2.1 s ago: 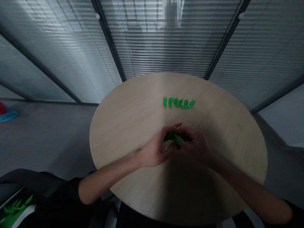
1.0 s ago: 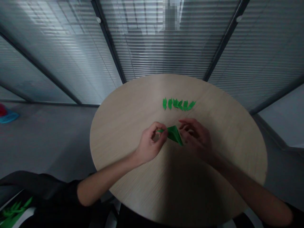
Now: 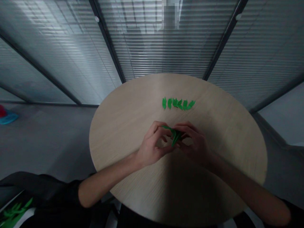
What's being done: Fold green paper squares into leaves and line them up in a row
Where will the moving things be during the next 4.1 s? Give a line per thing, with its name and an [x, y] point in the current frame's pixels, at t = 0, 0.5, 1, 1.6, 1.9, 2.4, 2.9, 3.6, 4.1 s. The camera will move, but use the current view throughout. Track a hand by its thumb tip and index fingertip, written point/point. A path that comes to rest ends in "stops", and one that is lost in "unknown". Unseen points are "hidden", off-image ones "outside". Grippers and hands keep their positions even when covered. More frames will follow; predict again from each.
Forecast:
left hand: [177, 145]/[173, 138] [169, 136]/[169, 135] [170, 135]/[167, 133] [169, 133]/[166, 133] [168, 132]/[166, 134] [166, 133]/[167, 133] [169, 136]/[168, 129] [167, 136]/[168, 131] [168, 137]/[170, 131]
right hand: [174, 140]/[172, 132] [178, 135]/[175, 125] [177, 136]/[174, 130] [177, 135]/[178, 131] [177, 135]/[178, 131] [175, 138]/[175, 134] [176, 136]/[177, 137] stops

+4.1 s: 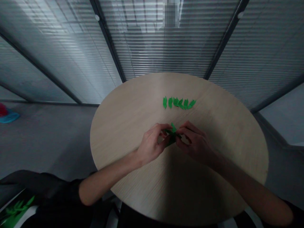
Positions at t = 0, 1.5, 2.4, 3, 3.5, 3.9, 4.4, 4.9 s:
green folded paper leaf: [172, 134] [173, 134] [173, 135] [172, 133] [173, 130] [175, 131] [169, 127] [172, 130]
left hand: [168, 136]/[171, 130] [169, 135]/[171, 132] [171, 136]/[173, 136] [170, 134]/[171, 133] [170, 137]/[168, 128] [171, 137]/[174, 133] [168, 129]/[164, 128] [169, 128]/[164, 126]
right hand: [177, 137]/[175, 138] [177, 137]/[177, 137] [178, 136]/[176, 138] [178, 133]/[175, 132] [179, 132]/[173, 126] [179, 132]/[175, 126] [180, 133]/[175, 124] [174, 137]/[176, 128]

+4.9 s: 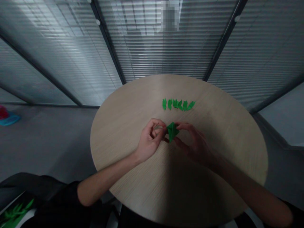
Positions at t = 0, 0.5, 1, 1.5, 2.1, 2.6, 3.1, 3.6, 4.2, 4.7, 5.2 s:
left hand: [168, 129]/[164, 128] [174, 139]/[172, 130] [167, 135]/[168, 133] [173, 139]/[171, 136] [173, 136]/[170, 136] [175, 137]/[171, 132] [174, 135]/[171, 134] [174, 135]/[171, 136] [173, 136]/[171, 137] [173, 137]/[170, 135] [173, 135]/[171, 133]
right hand: [174, 138]/[175, 129] [177, 137]/[175, 134] [179, 135]/[178, 133] [178, 136]/[176, 136] [178, 134]/[179, 134] [178, 134]/[179, 135] [180, 133]/[181, 134] [180, 133]/[183, 135] [180, 134]/[182, 134] [179, 134]/[179, 135] [179, 134]/[179, 136]

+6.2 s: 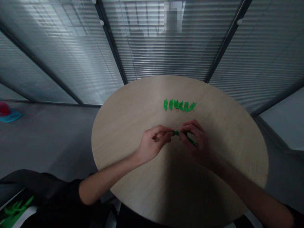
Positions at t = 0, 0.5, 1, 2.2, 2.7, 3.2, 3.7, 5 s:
green folded paper leaf: [177, 133] [176, 132] [175, 133] [176, 133] [175, 131] [173, 131] [173, 131] [165, 136]
left hand: [173, 134]/[173, 133] [169, 130]/[174, 129] [173, 133]/[170, 133] [172, 136]/[169, 135] [172, 135]/[171, 132] [171, 135]/[170, 134] [171, 135]/[169, 132] [176, 139]/[172, 136]
right hand: [181, 133]/[180, 135] [181, 132]/[181, 134] [179, 134]/[179, 136] [177, 136]/[178, 130] stops

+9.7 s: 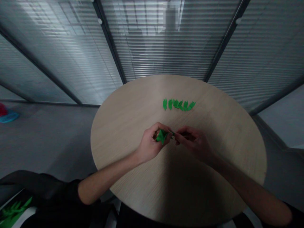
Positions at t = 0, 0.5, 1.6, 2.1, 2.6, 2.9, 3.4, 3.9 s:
green folded paper leaf: [162, 136] [163, 137] [169, 136] [171, 136] [172, 137] [172, 138] [174, 136] [172, 132]
left hand: [172, 135]/[168, 135] [171, 137]/[169, 135] [169, 141]/[172, 132] [171, 141]/[174, 131] [171, 141]/[175, 132] [170, 142]/[175, 133] [171, 144]/[176, 131] [168, 137]/[174, 127]

